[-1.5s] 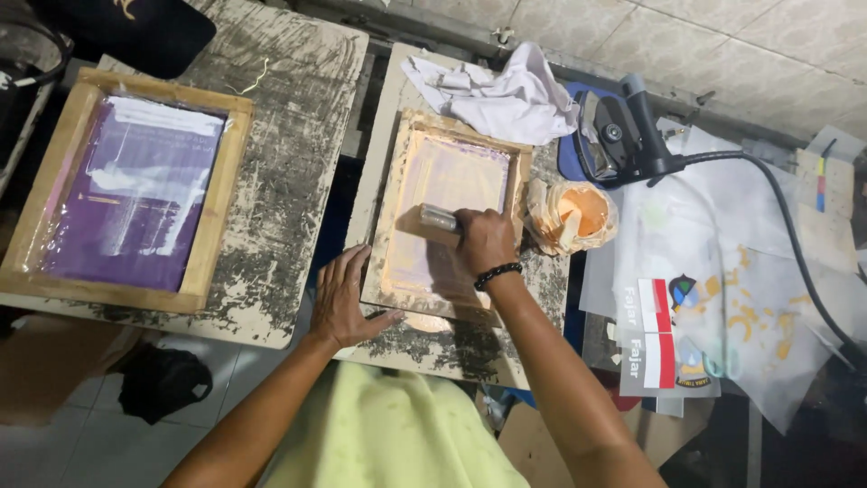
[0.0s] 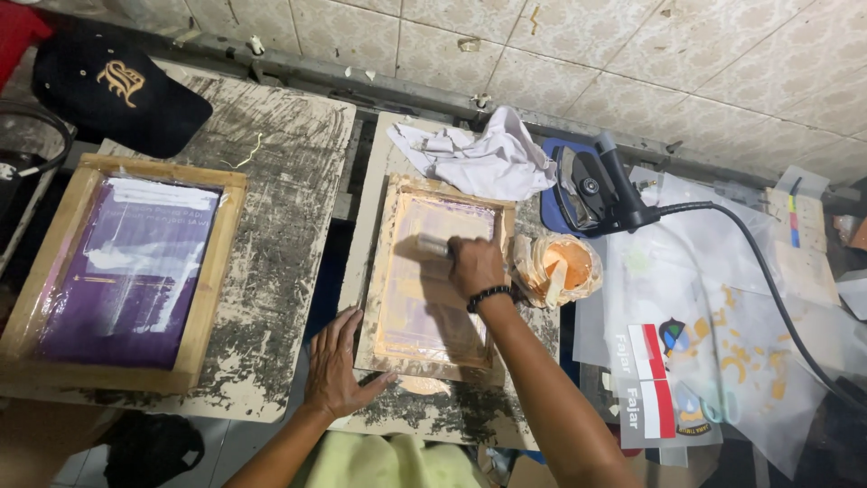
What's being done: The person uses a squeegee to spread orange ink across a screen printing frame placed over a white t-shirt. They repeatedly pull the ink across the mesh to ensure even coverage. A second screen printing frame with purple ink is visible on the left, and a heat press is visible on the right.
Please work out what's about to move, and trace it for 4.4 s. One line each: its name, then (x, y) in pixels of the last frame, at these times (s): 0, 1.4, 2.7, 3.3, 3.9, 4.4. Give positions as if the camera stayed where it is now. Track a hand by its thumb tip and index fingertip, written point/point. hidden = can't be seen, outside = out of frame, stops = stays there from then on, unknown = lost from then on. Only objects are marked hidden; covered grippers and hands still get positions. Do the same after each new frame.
metal-handled squeegee: (446, 247) (442, 267) (434, 278) (434, 269) (441, 219) (430, 300)
right hand: (454, 257)/(454, 255) (447, 273)/(446, 266) (449, 290)/(441, 279) (443, 291)/(438, 260) (466, 230)/(452, 227) (453, 305)/(446, 306)

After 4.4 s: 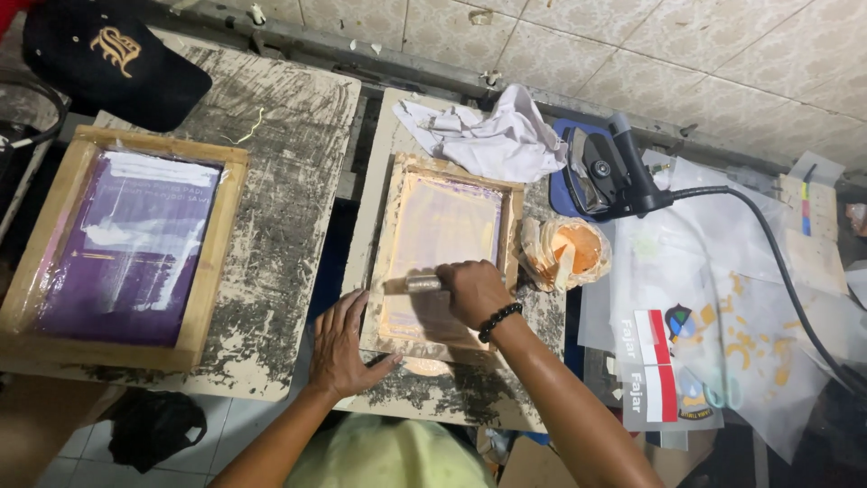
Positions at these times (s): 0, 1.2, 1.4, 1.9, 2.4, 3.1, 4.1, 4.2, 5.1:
metal-handled squeegee: (433, 283) (451, 236) (445, 279) (451, 186) (428, 260) (440, 236) (444, 282) (446, 288) (426, 257)
right hand: (456, 289)/(449, 290) (462, 250)/(462, 241) (462, 292)/(459, 287) (471, 201)/(464, 201) (447, 267)/(432, 261) (443, 249)/(445, 224) (464, 289)/(456, 281) (467, 297)/(460, 297) (447, 267)/(431, 260)

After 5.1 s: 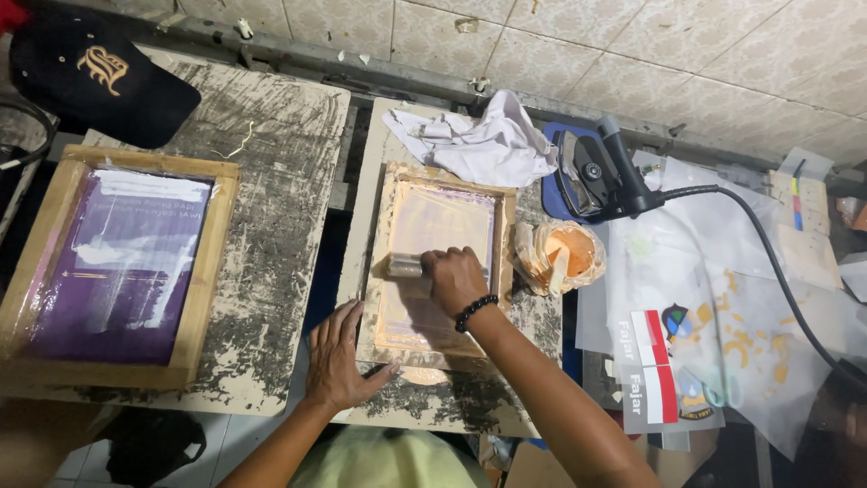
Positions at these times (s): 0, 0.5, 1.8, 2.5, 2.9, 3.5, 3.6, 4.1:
metal-handled squeegee: (419, 266) (449, 254) (483, 309) (508, 337) stops
left hand: (396, 363)/(361, 302) (397, 367)/(360, 302) (395, 371)/(352, 298) (361, 335)/(357, 308) (362, 339)/(350, 307) (365, 335)/(350, 305) (362, 330)/(346, 303) (336, 339)/(337, 323)
right hand: (441, 274)/(424, 268) (477, 262)/(462, 254) (476, 301)/(503, 285) (515, 341)/(514, 336) (507, 344)/(506, 333) (504, 361)/(515, 336) (505, 356)/(518, 333) (510, 354)/(520, 333)

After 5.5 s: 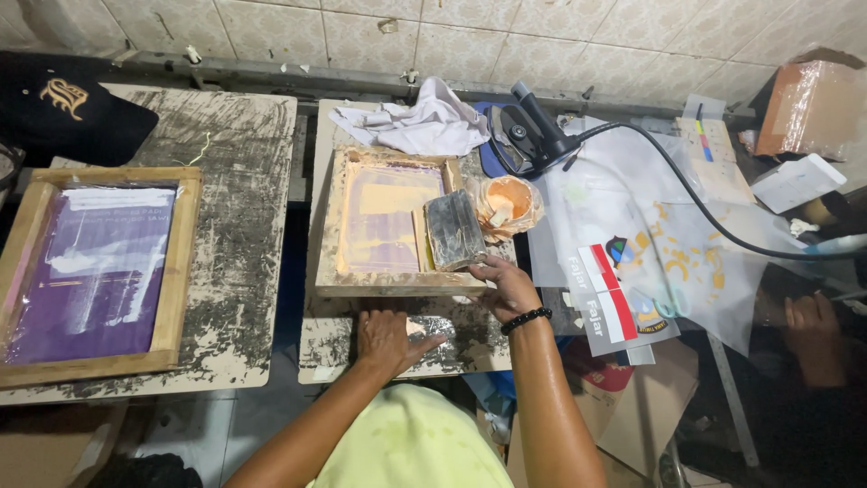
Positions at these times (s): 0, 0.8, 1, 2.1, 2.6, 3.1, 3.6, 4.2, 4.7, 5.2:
left hand: (442, 339)/(402, 327) (384, 268)/(390, 240) (402, 253)/(394, 222) (361, 377)/(379, 368) (410, 369)/(384, 322) (429, 368)/(429, 333) (372, 246)/(380, 218) (386, 250)/(386, 243) (270, 282)/(292, 276) (313, 261)/(305, 255)
right hand: (473, 269)/(483, 258) (474, 273)/(482, 260) (471, 272)/(480, 260) (477, 275)/(484, 258) (475, 276)/(482, 260) (473, 279)/(483, 262) (475, 281)/(479, 269) (472, 286)/(477, 274) (465, 268)/(473, 257) (470, 239)/(471, 252)

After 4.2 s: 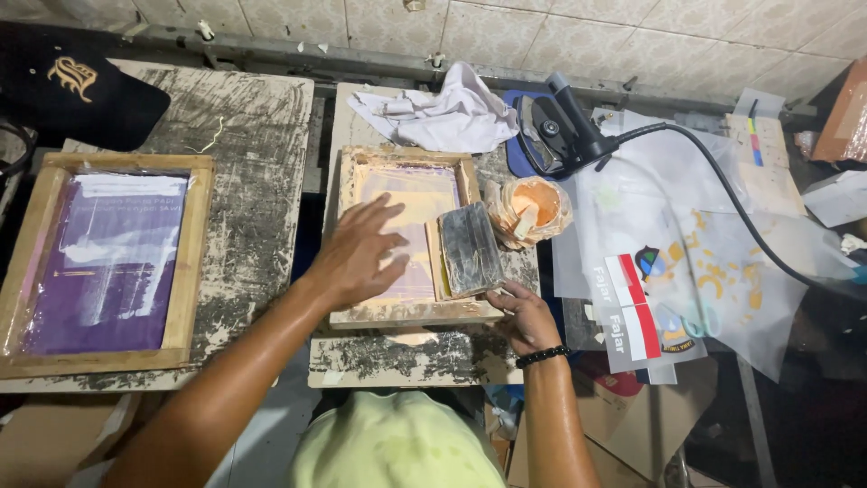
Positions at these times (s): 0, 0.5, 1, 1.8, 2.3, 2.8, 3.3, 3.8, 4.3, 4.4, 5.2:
metal-handled squeegee: (466, 251) (466, 251) (466, 251) (466, 251) (466, 251) (466, 251) (449, 231) (395, 136) (388, 139) (387, 138) (396, 177)
wooden screen frame with orange ink: (413, 236) (409, 223) (407, 224) (409, 218) (410, 231) (412, 233) (412, 223) stops
left hand: (402, 261)/(402, 250) (281, 285)/(304, 274) (325, 265)/(317, 255) (341, 251)/(328, 246) (346, 292)/(334, 272) (351, 302)/(340, 281) (342, 267)/(347, 246) (343, 271)/(346, 249) (344, 267)/(348, 245) stops
right hand: (490, 299)/(497, 284) (485, 279)/(493, 265) (493, 256)/(493, 266) (491, 235)/(497, 244) (480, 279)/(482, 278) (485, 290)/(489, 290) (467, 271)/(488, 263) (443, 203)/(440, 170) (437, 193)/(421, 179) (440, 182)/(417, 175) (436, 228)/(430, 225)

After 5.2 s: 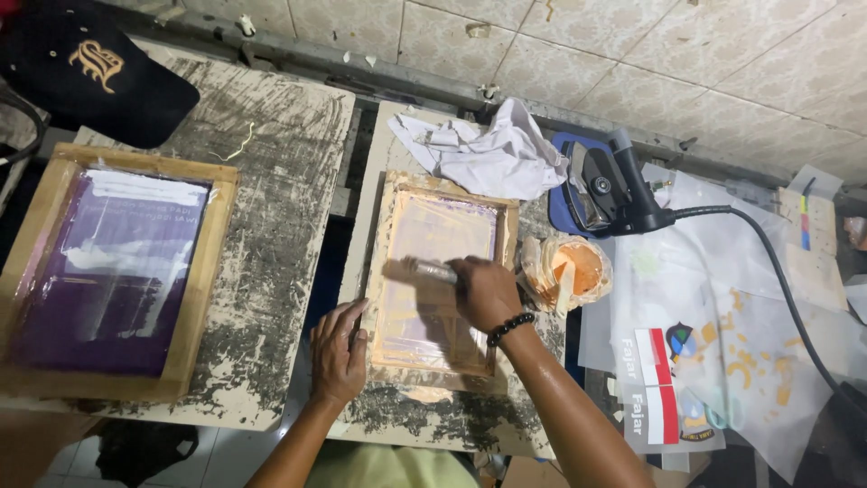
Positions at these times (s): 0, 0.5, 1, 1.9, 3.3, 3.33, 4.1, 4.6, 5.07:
metal-handled squeegee: (442, 274) (439, 261) (433, 233) (455, 254) (434, 302) (437, 296) (447, 241) (438, 268) (423, 350)
right hand: (461, 287)/(455, 283) (460, 274)/(449, 264) (457, 255)/(450, 244) (467, 279)/(466, 264) (455, 310)/(452, 309) (459, 305)/(455, 302) (469, 251)/(459, 242) (461, 278)/(449, 275) (446, 356)/(438, 353)

